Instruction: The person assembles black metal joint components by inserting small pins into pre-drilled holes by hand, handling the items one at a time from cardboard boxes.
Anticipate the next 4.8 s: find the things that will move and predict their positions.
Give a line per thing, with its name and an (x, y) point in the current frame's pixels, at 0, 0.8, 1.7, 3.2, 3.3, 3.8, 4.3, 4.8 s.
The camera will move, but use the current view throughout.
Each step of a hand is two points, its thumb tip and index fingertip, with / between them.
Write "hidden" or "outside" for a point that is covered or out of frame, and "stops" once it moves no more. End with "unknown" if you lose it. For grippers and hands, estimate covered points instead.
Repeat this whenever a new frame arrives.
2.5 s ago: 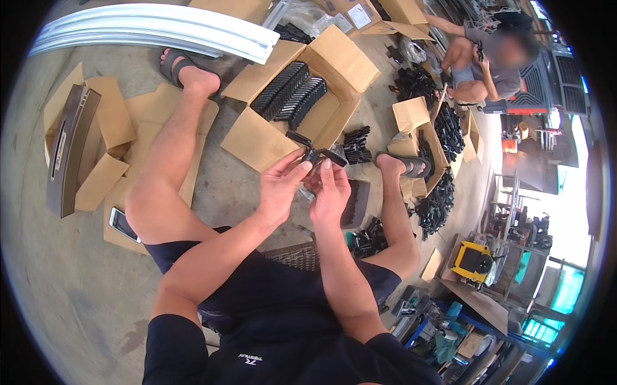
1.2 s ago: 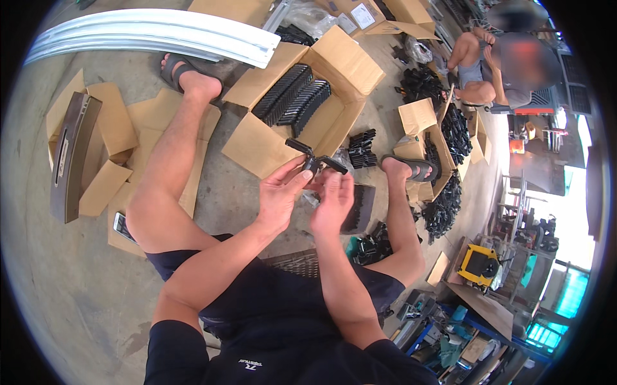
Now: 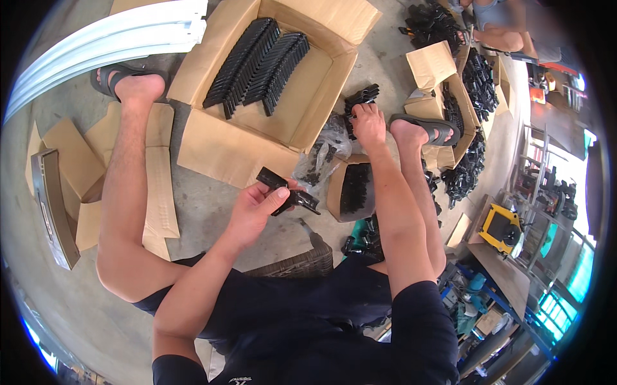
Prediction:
black metal multi-arm joint: (288, 193) (290, 201) (278, 307) (297, 271) (298, 269) (305, 272) (301, 249) (298, 232)
black metal half-tube clamp piece: (362, 97) (340, 138) (282, 290) (293, 261) (294, 259) (303, 252) (302, 227) (298, 209)
left hand: (284, 188)/(295, 184) (279, 191)/(299, 187) (268, 304)/(300, 281) (291, 272)/(298, 244) (290, 272)/(299, 244) (301, 271)/(312, 243) (299, 243)/(306, 225) (298, 221)/(302, 213)
right hand: (355, 120)/(355, 113) (368, 154)/(371, 151) (349, 299)/(336, 269) (293, 282)/(307, 255) (293, 280)/(306, 256) (301, 267)/(313, 243) (366, 160)/(365, 158) (357, 176)/(359, 172)

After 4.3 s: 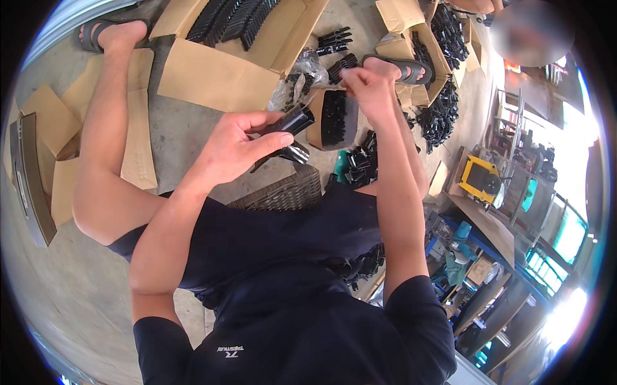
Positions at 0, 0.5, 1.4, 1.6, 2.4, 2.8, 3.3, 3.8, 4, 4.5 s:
black metal multi-arm joint: (287, 149) (281, 139) (274, 115) (274, 114) hidden hidden (280, 132) (281, 136) (281, 137) (250, 111)
black metal half-tube clamp piece: (286, 124) (280, 116) (276, 107) (277, 106) (280, 106) (281, 104) (280, 124) (277, 117) (278, 114) (247, 87)
small black pin: hidden hidden (328, 112) (327, 114) (276, 119) hidden hidden hidden hidden hidden
left hand: (285, 139)/(290, 126) (281, 125)/(284, 123) (269, 125)/(264, 105) (269, 123)/(265, 102) (268, 129)/(265, 110) (270, 127)/(266, 113) (282, 138)/(276, 114) (282, 132)/(278, 114) (279, 126)/(276, 110) (237, 86)/(242, 81)
right hand: (341, 78)/(340, 79) (332, 113)/(333, 109) (327, 113)/(330, 111) (330, 114)/(325, 112) (284, 123)/(283, 113) (284, 123)/(280, 110) (299, 132)/(293, 99) (295, 120)/(294, 96) (295, 112)/(291, 93) (289, 103)/(290, 103)

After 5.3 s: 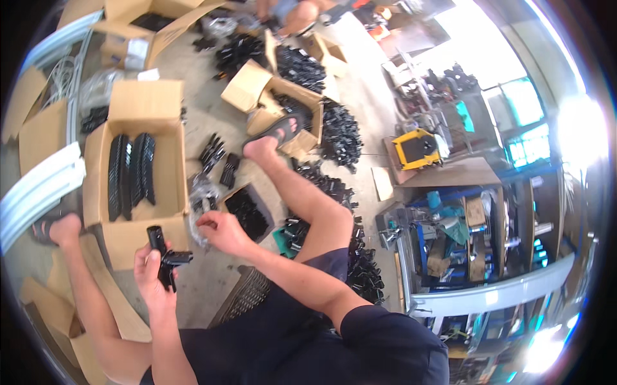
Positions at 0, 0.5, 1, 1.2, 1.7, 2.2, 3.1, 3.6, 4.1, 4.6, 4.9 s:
black metal multi-arm joint: (170, 260) (175, 258) (181, 259) (180, 260) (181, 262) (182, 263) (187, 266) (189, 266) stops
black metal half-tube clamp piece: (160, 249) (163, 245) (169, 243) (168, 243) (171, 244) (172, 245) (175, 246) (178, 246) stops
small metal nut: hidden (186, 240) (177, 246) (177, 247) (180, 249) (181, 252) (185, 251) (189, 248) stops
left hand: (153, 250)/(153, 244) (161, 248)/(158, 241) (169, 251)/(162, 242) (169, 252)/(162, 242) (171, 254)/(164, 244) (173, 254)/(166, 244) (174, 256)/(168, 245) (175, 256)/(169, 246) (178, 257)/(172, 248) stops
right hand: (206, 227)/(201, 223) (191, 242)/(188, 235) (181, 245)/(180, 242) (180, 245)/(180, 241) (184, 250)/(184, 246) (187, 252)/(187, 247) (188, 252)/(186, 247) (190, 250)/(192, 249) (194, 254)/(196, 251) stops

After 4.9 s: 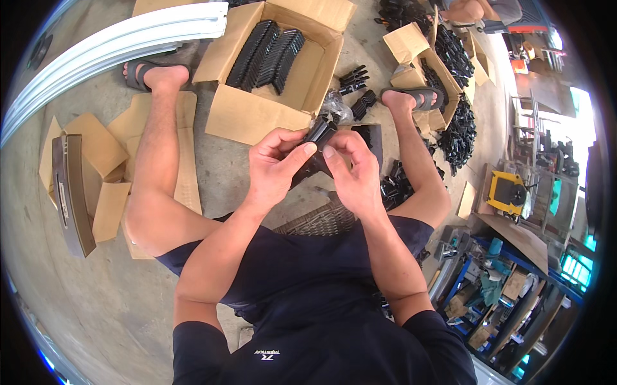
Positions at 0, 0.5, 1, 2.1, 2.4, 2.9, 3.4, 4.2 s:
black metal multi-arm joint: (314, 163) (313, 161) (312, 150) (331, 174) (328, 176) (334, 177) (332, 179) (311, 151)
black metal half-tube clamp piece: (317, 136) (319, 135) (312, 133) (328, 164) (332, 169) (331, 166) (327, 160) (308, 144)
left hand: (309, 147)/(308, 135) (309, 146)/(308, 135) (303, 137)/(306, 127) (324, 181)/(330, 154) (326, 188)/(334, 163) (329, 182)/(334, 157) (324, 173)/(330, 156) (314, 153)/(310, 138)
right hand: (326, 153)/(330, 149) (324, 154)/(329, 148) (325, 151)/(322, 146) (347, 161)/(340, 153) (333, 184)/(336, 158) (339, 178)/(341, 153) (343, 158)/(338, 141) (350, 142)/(354, 143)

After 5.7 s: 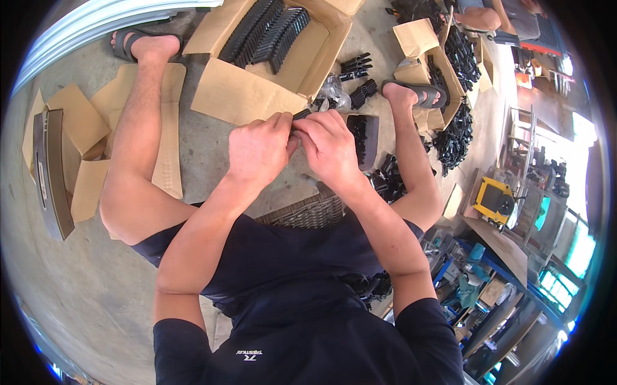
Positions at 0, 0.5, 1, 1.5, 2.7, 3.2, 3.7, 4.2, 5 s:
black metal multi-arm joint: (294, 128) (301, 136) (305, 140) (302, 146) (294, 128) (300, 132) (296, 134) (293, 135) (301, 139)
black metal half-tube clamp piece: (299, 116) (300, 130) (306, 133) (302, 121) (287, 106) (298, 110) (296, 111) (297, 113) (302, 114)
small metal nut: hidden hidden hidden hidden (320, 115) (306, 118) (307, 121) (303, 123) (308, 128)
left hand: (288, 139)/(285, 124) (302, 144)/(295, 122) (309, 150)/(304, 125) (297, 132)/(295, 120) (282, 109)/(281, 103) (291, 113)/(290, 106) (291, 118)/(288, 112) (290, 120)/(289, 114) (296, 121)/(295, 117)
right hand: (302, 133)/(299, 123) (320, 137)/(318, 109) (320, 141)/(318, 117) (336, 109)/(330, 103) (324, 116)/(321, 113) (312, 118)/(309, 118) (308, 127)/(305, 129) (305, 128)/(303, 127) (315, 126)/(311, 128)

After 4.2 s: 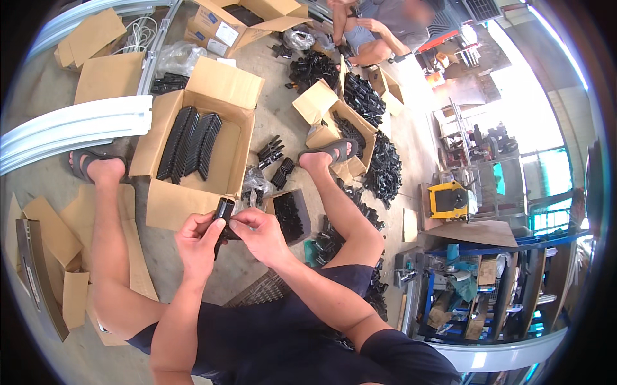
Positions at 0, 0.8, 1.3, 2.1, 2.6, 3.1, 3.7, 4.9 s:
black metal multi-arm joint: (225, 232) (231, 234) (233, 234) (232, 234) (233, 235) (234, 235) (316, 234) hidden
black metal half-tube clamp piece: (223, 215) (226, 214) (230, 214) (230, 214) (229, 215) (231, 215) (314, 221) hidden
left hand: (219, 222)/(217, 217) (223, 221)/(222, 218) (226, 220)/(224, 217) (225, 221)/(223, 217) (225, 222)/(223, 218) (225, 222)/(224, 218) (227, 228)/(230, 219) (250, 237)/(247, 233)
right hand: (233, 223)/(232, 223) (239, 221)/(238, 222) (241, 220)/(240, 222) (241, 221)/(240, 222) (239, 222)/(238, 225) (239, 224)/(239, 226) (329, 235)/(329, 224) (340, 188)/(340, 183)

